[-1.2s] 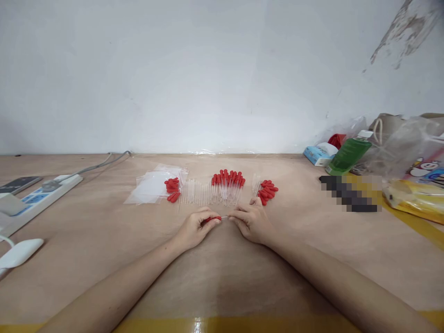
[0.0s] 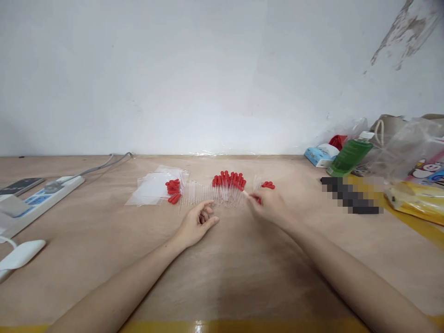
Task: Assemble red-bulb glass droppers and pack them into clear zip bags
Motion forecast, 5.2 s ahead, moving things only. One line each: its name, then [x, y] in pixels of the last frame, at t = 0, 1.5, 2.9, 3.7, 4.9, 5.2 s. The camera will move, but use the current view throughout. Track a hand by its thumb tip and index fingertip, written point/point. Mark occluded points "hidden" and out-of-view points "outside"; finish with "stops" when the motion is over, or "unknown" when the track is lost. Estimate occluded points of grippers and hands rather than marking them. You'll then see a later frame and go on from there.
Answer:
red rubber bulb: hidden [174, 195] [213, 216] [216, 226] [245, 181] [248, 184]
clear glass dropper tube: hidden [252, 184] [227, 215] [227, 224] [243, 194] [244, 197]
left hand: [217, 219]/[216, 204] [179, 196]/[176, 195] [218, 218]/[218, 216] [221, 228]/[222, 228] [218, 223]/[221, 222] [218, 223]/[221, 221]
right hand: [250, 198]/[248, 202] [251, 181]/[254, 184] [237, 219]/[232, 218] [235, 223]/[233, 227] [242, 185]/[241, 183] [256, 173]/[255, 171]

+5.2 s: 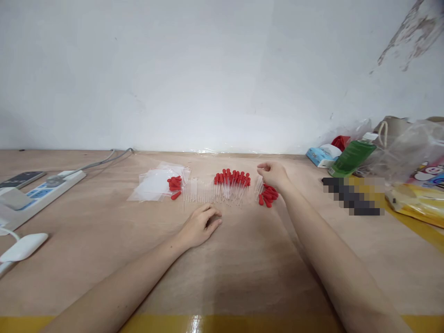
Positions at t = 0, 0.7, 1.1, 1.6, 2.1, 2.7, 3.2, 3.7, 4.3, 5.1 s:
red rubber bulb: [176, 195] [176, 195] [187, 200] [201, 206] [216, 212] [219, 217] [218, 224] [219, 225] [238, 169] hidden
clear glass dropper tube: hidden hidden [256, 183] [265, 167] [232, 211] [229, 218] [231, 222] [230, 224] [240, 182] hidden
left hand: [220, 220]/[223, 219] [216, 215]/[218, 213] [180, 194]/[178, 193] [175, 194]/[178, 191] [221, 215]/[220, 215] [222, 220]/[225, 220] [224, 226]/[225, 227] [226, 228]/[227, 228] [221, 221]/[222, 220] [221, 222]/[223, 222]
right hand: [259, 171]/[257, 169] [253, 181]/[261, 180] [255, 182]/[261, 182] [264, 167]/[263, 172] [242, 214]/[237, 213] [239, 219]/[232, 218] [239, 221]/[235, 224] [235, 222]/[237, 232] [240, 180]/[244, 190] [260, 181]/[266, 179]

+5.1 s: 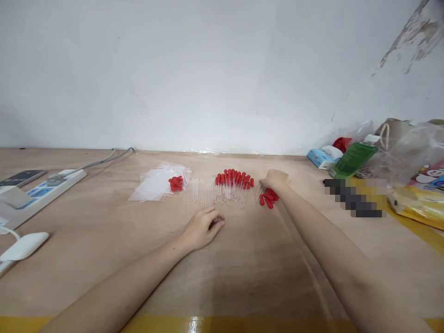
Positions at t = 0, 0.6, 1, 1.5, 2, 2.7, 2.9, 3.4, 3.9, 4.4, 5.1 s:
red rubber bulb: hidden hidden hidden [173, 183] [220, 210] [221, 220] [221, 223] [220, 228] [237, 197] [252, 178] [252, 179]
clear glass dropper tube: hidden [265, 165] [248, 197] [240, 204] [234, 209] [232, 219] [232, 221] [231, 226] [247, 201] [248, 191] [248, 192]
left hand: [222, 222]/[225, 223] [208, 206]/[208, 208] [176, 184]/[178, 177] [180, 184]/[179, 182] [220, 214]/[222, 207] [226, 224]/[230, 222] [226, 225]/[230, 226] [227, 230]/[228, 230] [222, 220]/[225, 206] [223, 221]/[226, 213] [223, 221]/[226, 219]
right hand: [262, 182]/[267, 180] [262, 164]/[263, 169] [249, 201]/[247, 197] [245, 208]/[241, 204] [241, 214]/[234, 209] [240, 218]/[230, 216] [240, 219]/[230, 217] [235, 227]/[231, 228] [248, 202]/[245, 205] [251, 181]/[253, 186] [259, 181]/[262, 182]

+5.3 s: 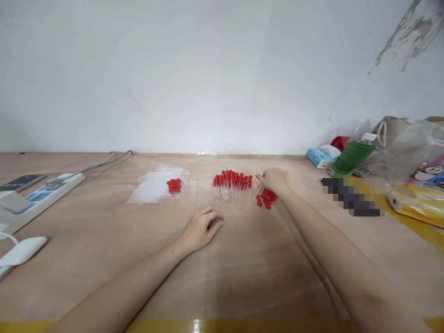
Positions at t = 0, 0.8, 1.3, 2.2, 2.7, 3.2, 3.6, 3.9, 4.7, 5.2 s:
red rubber bulb: hidden hidden [170, 188] [168, 186] [217, 207] [217, 214] [218, 221] [219, 223] [261, 170] [254, 179]
clear glass dropper tube: hidden hidden [258, 182] [247, 199] [234, 207] [229, 214] [229, 219] [230, 220] [260, 183] [252, 193]
left hand: [221, 222]/[224, 220] [199, 199]/[199, 198] [172, 188]/[173, 186] [171, 189]/[171, 187] [214, 210]/[219, 204] [221, 218]/[224, 213] [223, 224]/[227, 224] [224, 224]/[226, 226] [214, 212]/[215, 207] [214, 214]/[216, 211]
right hand: [256, 176]/[263, 180] [253, 187]/[258, 191] [260, 186]/[258, 186] [250, 203]/[248, 201] [242, 211]/[240, 210] [236, 218]/[235, 219] [237, 219]/[233, 220] [234, 220]/[232, 223] [262, 183]/[260, 187] [256, 186]/[258, 185]

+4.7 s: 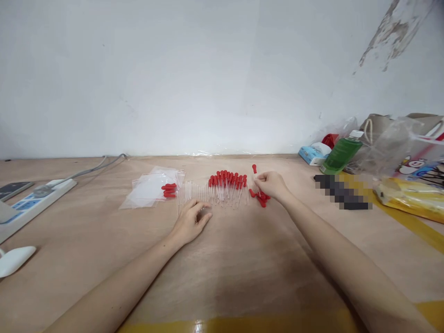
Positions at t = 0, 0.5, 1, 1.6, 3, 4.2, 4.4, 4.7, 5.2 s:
red rubber bulb: [255, 169] [249, 179] [249, 179] hidden hidden hidden hidden hidden hidden
clear glass dropper tube: [255, 182] [247, 193] hidden hidden hidden hidden hidden hidden hidden
red rubber bulb: hidden hidden [172, 195] [165, 195] [212, 219] [218, 222] [219, 220] [232, 198] [247, 178]
clear glass dropper tube: hidden hidden hidden [250, 195] [226, 218] [226, 221] [226, 220] [242, 201] [243, 191]
left hand: [209, 213]/[211, 208] [209, 215]/[211, 212] [182, 194]/[181, 193] [172, 195]/[170, 196] [217, 223]/[218, 219] [221, 224]/[221, 223] [219, 221]/[221, 218] [213, 222]/[219, 206] [213, 223]/[220, 215]
right hand: [257, 182]/[255, 187] [251, 185]/[253, 184] [251, 200]/[254, 198] [251, 200]/[255, 199] [232, 220]/[236, 222] [228, 218]/[230, 224] [227, 218]/[226, 221] [246, 203]/[241, 203] [248, 183]/[246, 183]

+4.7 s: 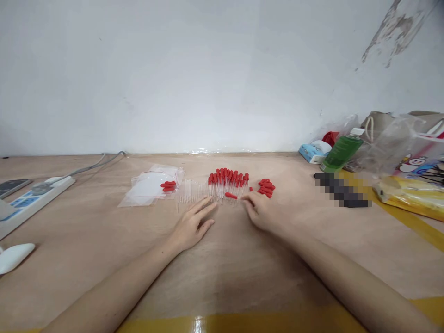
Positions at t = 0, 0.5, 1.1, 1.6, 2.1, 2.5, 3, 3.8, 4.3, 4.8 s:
red rubber bulb: [231, 196] [246, 176] [246, 177] [246, 177] hidden hidden hidden hidden hidden hidden
clear glass dropper tube: [241, 199] [243, 189] hidden hidden hidden hidden hidden hidden hidden hidden
red rubber bulb: [251, 189] hidden hidden hidden [253, 177] [241, 182] [232, 209] [232, 216] [233, 221] [230, 223]
clear glass dropper tube: hidden hidden hidden hidden hidden [202, 188] [217, 209] [221, 216] [223, 220] [223, 223]
left hand: [212, 220]/[219, 204] [212, 221]/[219, 213] [201, 190]/[202, 188] [209, 187]/[208, 186] [214, 182]/[205, 184] [195, 192]/[196, 194] [207, 213]/[213, 208] [205, 219]/[218, 215] [211, 226]/[221, 221] [215, 227]/[224, 221]
right hand: [246, 201]/[240, 201] [248, 181]/[246, 181] [250, 190]/[256, 192] [253, 188]/[257, 190] [253, 178]/[255, 185] [240, 186]/[236, 180] [232, 211]/[227, 208] [232, 218]/[226, 217] [232, 224]/[226, 222] [229, 224]/[223, 222]

